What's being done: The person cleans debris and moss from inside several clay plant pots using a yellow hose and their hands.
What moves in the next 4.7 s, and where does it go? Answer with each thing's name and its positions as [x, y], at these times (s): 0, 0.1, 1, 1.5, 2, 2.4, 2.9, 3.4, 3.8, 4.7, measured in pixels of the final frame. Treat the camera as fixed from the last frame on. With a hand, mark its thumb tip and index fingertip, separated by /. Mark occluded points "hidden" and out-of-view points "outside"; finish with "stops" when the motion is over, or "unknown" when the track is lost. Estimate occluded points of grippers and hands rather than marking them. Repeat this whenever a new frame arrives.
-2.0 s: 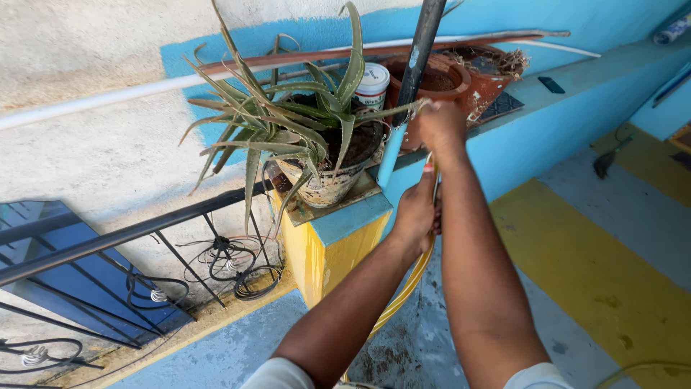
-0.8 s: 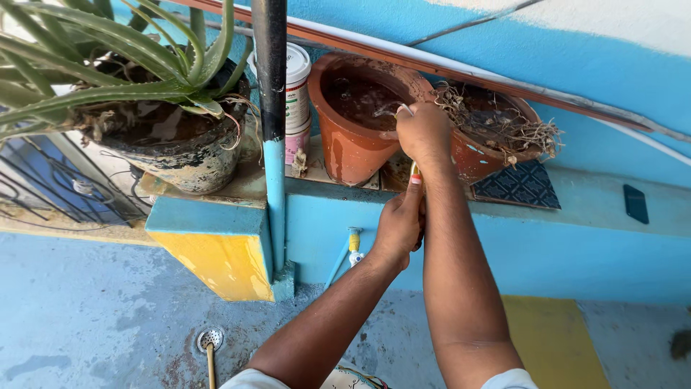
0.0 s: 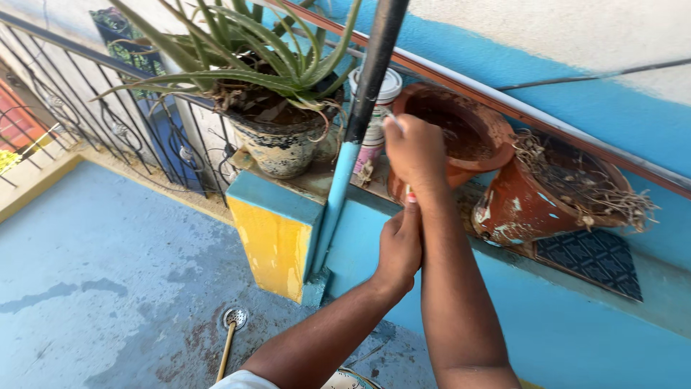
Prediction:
yellow hose: [408, 189] [378, 189] [290, 60] [294, 70] [299, 75] [308, 116] [444, 231] [472, 222] [526, 231] [557, 176]
left hand: [408, 196]/[436, 218] [381, 197]/[414, 211] [299, 166]/[332, 190] [302, 177]/[337, 194] [309, 184]/[342, 203] [322, 210]/[356, 229] [439, 241]/[454, 273] [475, 230]/[495, 258] [528, 237]/[532, 273] [529, 240]/[538, 273]
right hand: [388, 118]/[396, 137] [353, 116]/[365, 136] [283, 60]/[295, 85] [290, 75]/[301, 99] [294, 81]/[302, 105] [298, 115]/[310, 140] [470, 158]/[467, 179] [478, 150]/[478, 170] [559, 166]/[551, 184] [551, 177]/[546, 187]

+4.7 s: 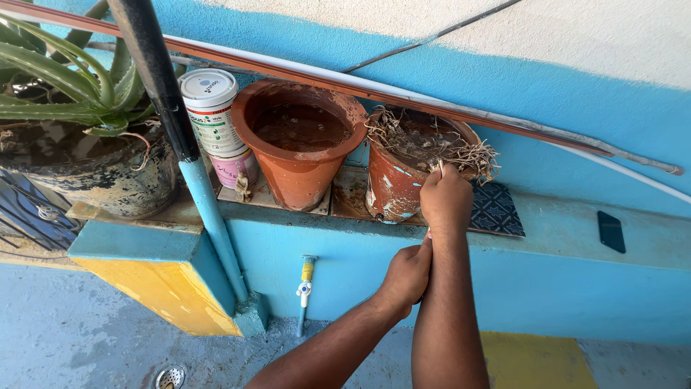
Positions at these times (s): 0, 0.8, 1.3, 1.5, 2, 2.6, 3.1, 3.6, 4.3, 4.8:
yellow hose: [441, 168] [436, 169] [434, 167] [434, 166] [433, 168] [431, 170] [430, 171] stops
left hand: [428, 234]/[444, 264] [426, 240]/[441, 265] [424, 241]/[439, 269] [422, 241]/[437, 267] [423, 241]/[437, 268] [420, 244]/[436, 269] [417, 245]/[434, 271] [416, 244]/[432, 267] stops
right hand: [437, 169]/[437, 178] [433, 174]/[439, 180] [433, 175]/[438, 178] [432, 174]/[437, 179] [432, 174]/[436, 181] [431, 175]/[433, 181] [428, 176]/[432, 183] stops

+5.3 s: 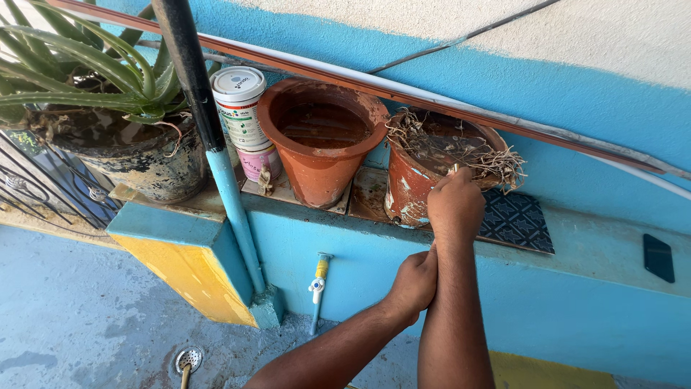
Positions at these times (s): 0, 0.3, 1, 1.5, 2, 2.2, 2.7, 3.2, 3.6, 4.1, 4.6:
yellow hose: [453, 170] [452, 169] [440, 156] [345, 137] [328, 323] [323, 318] [323, 305] [324, 302] stops
left hand: [435, 245]/[449, 276] [434, 245]/[449, 275] [423, 239]/[442, 263] [355, 214]/[386, 225] [336, 205]/[366, 220] [334, 204]/[362, 221] [334, 202]/[363, 221] [335, 204]/[360, 227] [333, 204]/[359, 224] stops
right hand: [452, 176]/[455, 183] [451, 175]/[453, 182] [436, 162]/[438, 169] [345, 139]/[351, 148] [334, 143]/[347, 147] [329, 150]/[340, 149] [333, 150]/[338, 142] [342, 150]/[345, 147] stops

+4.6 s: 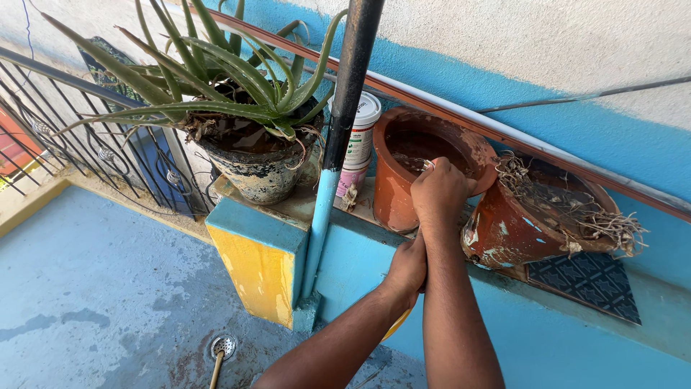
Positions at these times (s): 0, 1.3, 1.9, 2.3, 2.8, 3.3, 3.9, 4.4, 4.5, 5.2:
yellow hose: [397, 323] [390, 322] [411, 138] [282, 289] [273, 74] [271, 65] [264, 63] [263, 285] [264, 285] [269, 301]
left hand: [423, 225]/[444, 248] [418, 228]/[437, 251] [398, 214]/[421, 231] [290, 163]/[322, 187] [281, 157]/[307, 193] [272, 152]/[306, 190] [268, 151]/[301, 189] [265, 154]/[305, 187] [265, 155]/[305, 188] [271, 174]/[311, 200]
right hand: [432, 169]/[434, 172] [428, 168]/[431, 167] [401, 135]/[408, 129] [264, 61]/[275, 68] [277, 75]/[285, 80] [274, 69]/[283, 79] [267, 64]/[276, 74] [267, 67]/[273, 77] [265, 66]/[272, 77] [266, 85]/[273, 98]

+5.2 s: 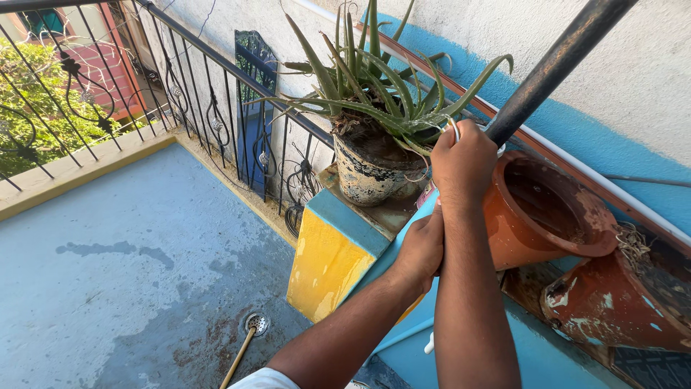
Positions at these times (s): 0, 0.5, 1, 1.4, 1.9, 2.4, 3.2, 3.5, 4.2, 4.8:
yellow hose: [411, 308] [453, 127] [453, 128] [452, 128] [451, 126] [453, 126] [439, 129] [436, 128] [433, 129] [442, 130]
left hand: [438, 200]/[462, 230] [438, 201]/[462, 227] [437, 204]/[461, 232] [437, 202]/[462, 230] [436, 201]/[460, 227] [434, 202]/[456, 228] [430, 213]/[445, 235] stops
right hand: [450, 129]/[450, 140] [450, 129]/[449, 138] [450, 130]/[450, 140] [450, 130]/[450, 139] [448, 128]/[450, 137] [450, 129]/[451, 137] [435, 133]/[440, 140] [432, 133]/[437, 140] [430, 134]/[434, 144] [438, 134]/[440, 145]

